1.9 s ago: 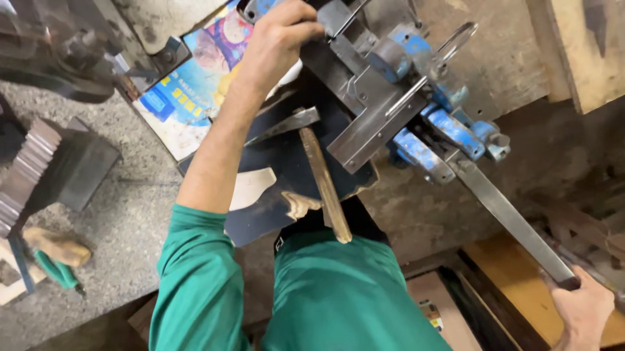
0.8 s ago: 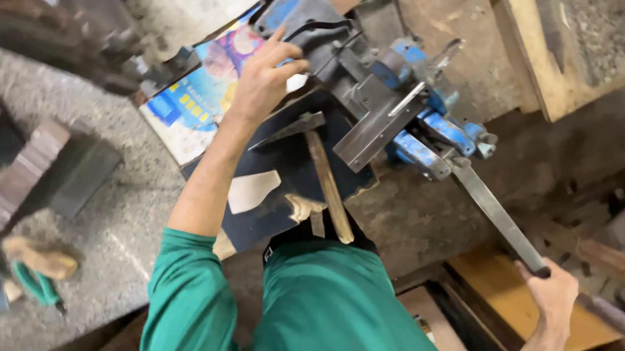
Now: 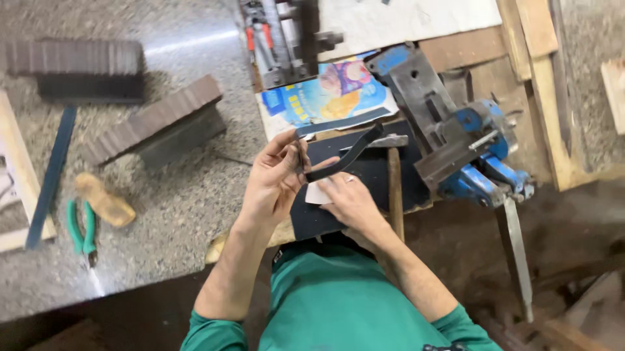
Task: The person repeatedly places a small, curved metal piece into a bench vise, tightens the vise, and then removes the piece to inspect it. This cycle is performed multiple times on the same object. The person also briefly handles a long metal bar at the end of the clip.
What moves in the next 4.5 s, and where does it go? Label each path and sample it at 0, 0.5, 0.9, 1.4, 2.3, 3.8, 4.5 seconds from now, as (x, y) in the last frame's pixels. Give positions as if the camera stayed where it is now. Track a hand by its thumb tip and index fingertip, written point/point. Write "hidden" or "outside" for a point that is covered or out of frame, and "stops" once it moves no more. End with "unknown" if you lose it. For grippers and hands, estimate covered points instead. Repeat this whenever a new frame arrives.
bent blue steel strip: (337, 148) (311, 157) (322, 172) (326, 170) (371, 190) (370, 205) (359, 149)
pale wooden template block: (322, 192) (314, 185) (305, 195) (328, 196) (364, 215) (377, 220) (364, 166)
left hand: (293, 150)/(299, 136) (276, 177)/(285, 158) (281, 184)/(290, 163) (287, 203)/(298, 155) (325, 206)/(341, 175) (361, 204)/(374, 195) (356, 169)/(355, 159)
right hand: (322, 209)/(317, 178) (323, 196)/(307, 173) (313, 204)/(290, 190) (324, 216)/(308, 201) (417, 214)/(423, 186) (418, 204)/(395, 204) (380, 175)/(377, 166)

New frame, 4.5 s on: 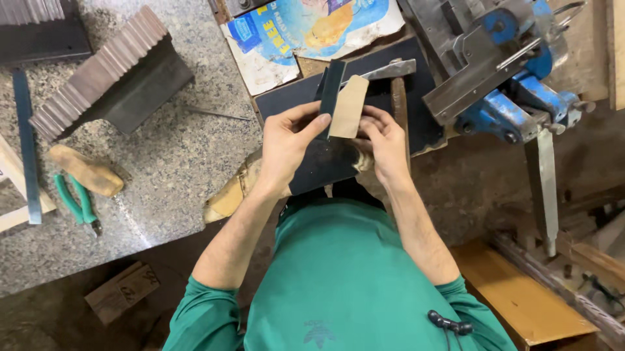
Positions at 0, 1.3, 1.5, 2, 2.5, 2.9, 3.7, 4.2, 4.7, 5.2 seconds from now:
bent blue steel strip: (330, 93) outside outside outside outside (286, 89) (247, 133) (275, 117) (275, 137) (279, 147)
pale wooden template block: (349, 107) (334, 131) (334, 131) (334, 131) (334, 131) (341, 114) (326, 120) (306, 147) (310, 167) (308, 175)
long steel lever handle: (544, 190) (514, 195) (508, 192) (508, 192) (517, 178) (528, 161) stops
left hand: (328, 120)/(327, 105) (428, 6)/outside (428, 8)/outside (421, 13)/(430, 2) (446, 4)/outside (257, 88)/(270, 85) (224, 132)/(239, 122) (254, 128)/(276, 122) (254, 144)/(279, 137) (253, 153)/(284, 144)
right hand: (364, 119)/(361, 107) (539, 239)/(553, 247) (533, 235)/(545, 242) (530, 235)/(543, 233) (521, 216)/(545, 208) (369, 139)/(343, 120) (312, 144)/(285, 118) (286, 169)/(242, 159) (288, 194)/(252, 178) (282, 212)/(260, 173)

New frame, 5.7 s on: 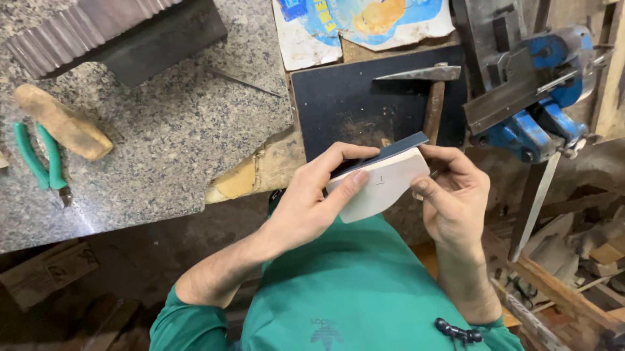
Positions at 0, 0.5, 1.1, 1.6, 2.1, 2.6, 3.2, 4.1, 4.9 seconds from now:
bent blue steel strip: (386, 153) (385, 148) (393, 106) (471, 59) (502, 17) (521, 17) (507, 136) (368, 108) (342, 132)
pale wooden template block: (379, 183) (379, 176) (364, 126) stops
long steel lever handle: (533, 205) (533, 205) (533, 205) (533, 205) (520, 227) (501, 218) (545, 213) stops
left hand: (363, 177)/(373, 152) (367, 168)/(374, 151) (379, 115)/(382, 92) (474, 55)/(495, 41) (491, 21)/(500, 13) (516, 11)/outside (506, 145)/(535, 137) (386, 125)/(372, 125) (367, 139)/(361, 141)
right hand: (415, 180)/(423, 149) (409, 172)/(419, 147) (414, 145)/(427, 129) (510, 229)/(526, 231) (525, 272)/(531, 281) (513, 260)/(524, 263) (506, 145)/(507, 133) (395, 127)/(399, 124) (372, 146)/(378, 143)

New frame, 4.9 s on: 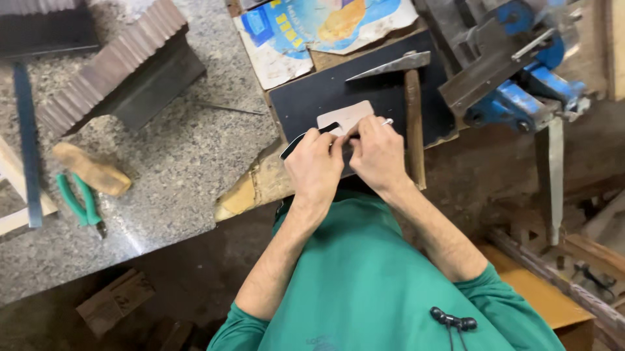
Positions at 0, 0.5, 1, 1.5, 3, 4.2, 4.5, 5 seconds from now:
bent blue steel strip: (320, 135) (298, 147) (291, 156) (296, 154) (325, 137) (329, 118) (331, 118) (327, 121)
pale wooden template block: (345, 118) (344, 124) (331, 146) (317, 173) (339, 170) (335, 118) (335, 122) (329, 125)
left hand: (345, 135)/(340, 139) (296, 131)/(295, 133) (277, 128)/(291, 134) (287, 128)/(299, 137) (312, 142)/(333, 135) (301, 123)/(308, 86) (303, 128)/(308, 102) (302, 126)/(306, 105)
right hand: (353, 141)/(357, 137) (353, 145)/(355, 104) (350, 161)/(316, 146) (333, 194)/(292, 185) (353, 171)/(351, 147) (337, 148)/(345, 119) (341, 147)/(346, 120) (343, 151)/(345, 122)

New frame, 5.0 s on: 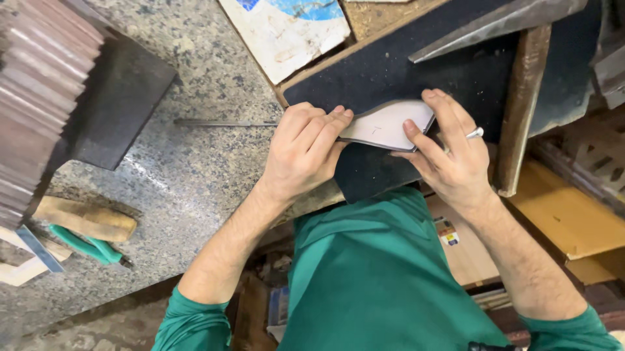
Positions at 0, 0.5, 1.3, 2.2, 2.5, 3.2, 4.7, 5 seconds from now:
bent blue steel strip: (381, 123) (380, 122) (383, 123) (476, 103) outside outside (561, 107) (396, 168)
long steel lever handle: hidden hidden hidden hidden outside (596, 149) hidden outside
left hand: (343, 137)/(349, 114) (343, 146)/(350, 110) (351, 165)/(369, 142) (414, 162)/(453, 153) outside outside (501, 142)/(561, 126) (373, 202)/(393, 185)
right hand: (402, 153)/(410, 122) (404, 146)/(408, 124) (411, 149)/(406, 127) (610, 178)/outside (623, 188)/outside (616, 183)/outside outside (414, 148)/(404, 129)

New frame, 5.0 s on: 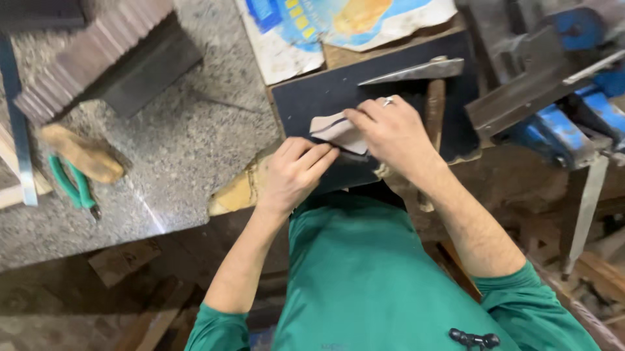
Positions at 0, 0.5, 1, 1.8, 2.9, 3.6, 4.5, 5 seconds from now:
bent blue steel strip: (337, 137) (333, 131) (346, 132) (328, 126) (338, 131) (336, 134) (338, 129) (376, 113)
pale wooden template block: (339, 133) (339, 133) (352, 135) (335, 127) (345, 134) (341, 139) (340, 135) (367, 118)
left hand: (319, 166)/(334, 149) (314, 154)/(323, 140) (325, 146)/(328, 137) (326, 138)/(305, 106) (314, 140)/(319, 111) (309, 153)/(311, 128) (295, 157)/(315, 142) (328, 141)/(344, 133)
right hand: (351, 125)/(343, 104) (361, 120)/(359, 112) (369, 129)/(369, 116) (344, 119)/(333, 97) (350, 158)/(341, 126) (367, 158)/(337, 133) (363, 153)/(362, 151) (407, 170)/(409, 155)

